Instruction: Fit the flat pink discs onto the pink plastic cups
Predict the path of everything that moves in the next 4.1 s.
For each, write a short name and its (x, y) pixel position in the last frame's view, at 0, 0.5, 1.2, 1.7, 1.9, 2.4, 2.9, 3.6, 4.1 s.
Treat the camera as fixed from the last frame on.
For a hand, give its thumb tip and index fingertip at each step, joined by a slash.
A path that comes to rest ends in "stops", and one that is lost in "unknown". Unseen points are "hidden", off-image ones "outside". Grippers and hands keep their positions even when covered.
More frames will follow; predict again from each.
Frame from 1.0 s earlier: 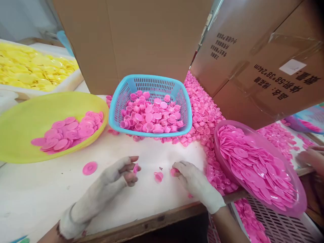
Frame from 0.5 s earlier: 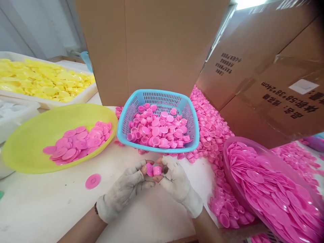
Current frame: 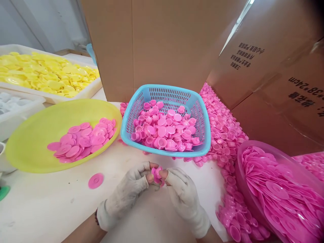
flat pink disc: (154, 175) (157, 183) (157, 190) (155, 186) (156, 188) hidden hidden hidden hidden
small pink cup: (159, 173) (160, 179) (158, 186) (157, 180) (157, 182) hidden hidden hidden hidden
flat pink disc: (96, 181) (96, 181) (96, 181) (96, 181) (96, 181) (94, 181) (156, 181) (156, 190) (155, 193)
small pink cup: (193, 226) (193, 226) (193, 226) (193, 226) (193, 226) (193, 226) (159, 175) (157, 184) (157, 186)
left hand: (155, 175)/(159, 170) (159, 183)/(160, 170) (157, 188)/(164, 183) (157, 184)/(159, 181) (150, 188)/(153, 174) (97, 183)/(95, 185) (158, 177)/(164, 171) (157, 190)/(162, 177) (154, 189)/(162, 176)
right hand: (170, 183)/(158, 173) (160, 190)/(158, 178) (166, 192)/(155, 182) (157, 193)/(159, 174) (159, 190)/(158, 178) (172, 179)/(164, 176) (168, 184)/(157, 176) (158, 193)/(152, 184) (159, 194)/(152, 187)

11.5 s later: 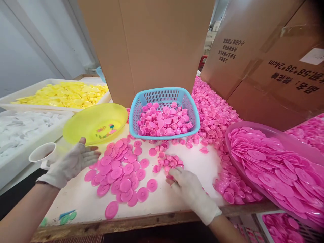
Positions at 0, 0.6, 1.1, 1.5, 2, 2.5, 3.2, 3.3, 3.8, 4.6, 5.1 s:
flat pink disc: (152, 185) (161, 186) (164, 187) (161, 187) (162, 186) (160, 188) (164, 188) (164, 188) (164, 191) hidden hidden
small pink cup: hidden (172, 187) (171, 187) (166, 187) (164, 189) (165, 187) (164, 195) (164, 196) (165, 195) hidden hidden
right hand: (173, 178)/(170, 177) (176, 187)/(173, 191) (176, 186)/(176, 192) (172, 186)/(169, 191) (170, 187)/(170, 192) (166, 188)/(164, 189) (166, 193)/(165, 188) (165, 192)/(165, 188) (166, 188)/(165, 190) (167, 173)/(167, 165) (172, 191)/(169, 192)

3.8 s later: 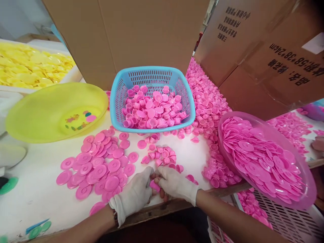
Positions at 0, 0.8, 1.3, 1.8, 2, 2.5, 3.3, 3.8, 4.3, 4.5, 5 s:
handful of small pink cups: (163, 156) (158, 156) (166, 156) (161, 153) (163, 153) (157, 162) (159, 185) stops
left hand: (149, 190)/(155, 183) (145, 162)/(148, 154) (148, 184)/(155, 182) (151, 182)/(153, 186) (149, 176)/(151, 180) (153, 164)/(157, 158) (150, 153)/(156, 151) (153, 156)/(156, 151) (152, 154)/(156, 150) (153, 157)/(154, 154) (152, 155)/(152, 157)
right hand: (156, 181)/(156, 183) (158, 167)/(158, 158) (164, 184)/(161, 187) (170, 167)/(165, 164) (168, 173)/(165, 173) (160, 166)/(157, 158) (166, 157)/(164, 154) (171, 166)/(168, 170) (178, 188)/(177, 187) (178, 190)/(176, 189) (180, 161)/(177, 154)

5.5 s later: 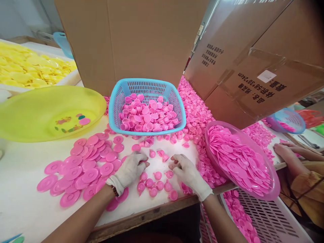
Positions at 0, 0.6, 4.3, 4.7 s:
left hand: (146, 163)/(147, 163) (153, 158)/(158, 155) unknown

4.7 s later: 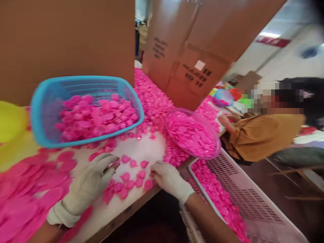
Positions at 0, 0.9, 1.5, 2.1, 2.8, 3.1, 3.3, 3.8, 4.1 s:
handful of small pink cups: (128, 179) (128, 179) (122, 177) (129, 171) stops
flat pink disc: hidden hidden (77, 222) (87, 211) (99, 207) (100, 206) (101, 206) (101, 211) (100, 207)
small pink cup: hidden hidden (100, 209) (97, 210) (101, 215) (102, 214) (102, 215) (103, 217) (99, 218)
left hand: (116, 166)/(117, 164) (101, 206)/(106, 206) (52, 237)/(62, 227) (77, 214)/(76, 229) (101, 209)/(99, 212) (103, 205)/(100, 210) (104, 201)/(101, 211) (103, 205)/(99, 210) (98, 213)/(95, 211)

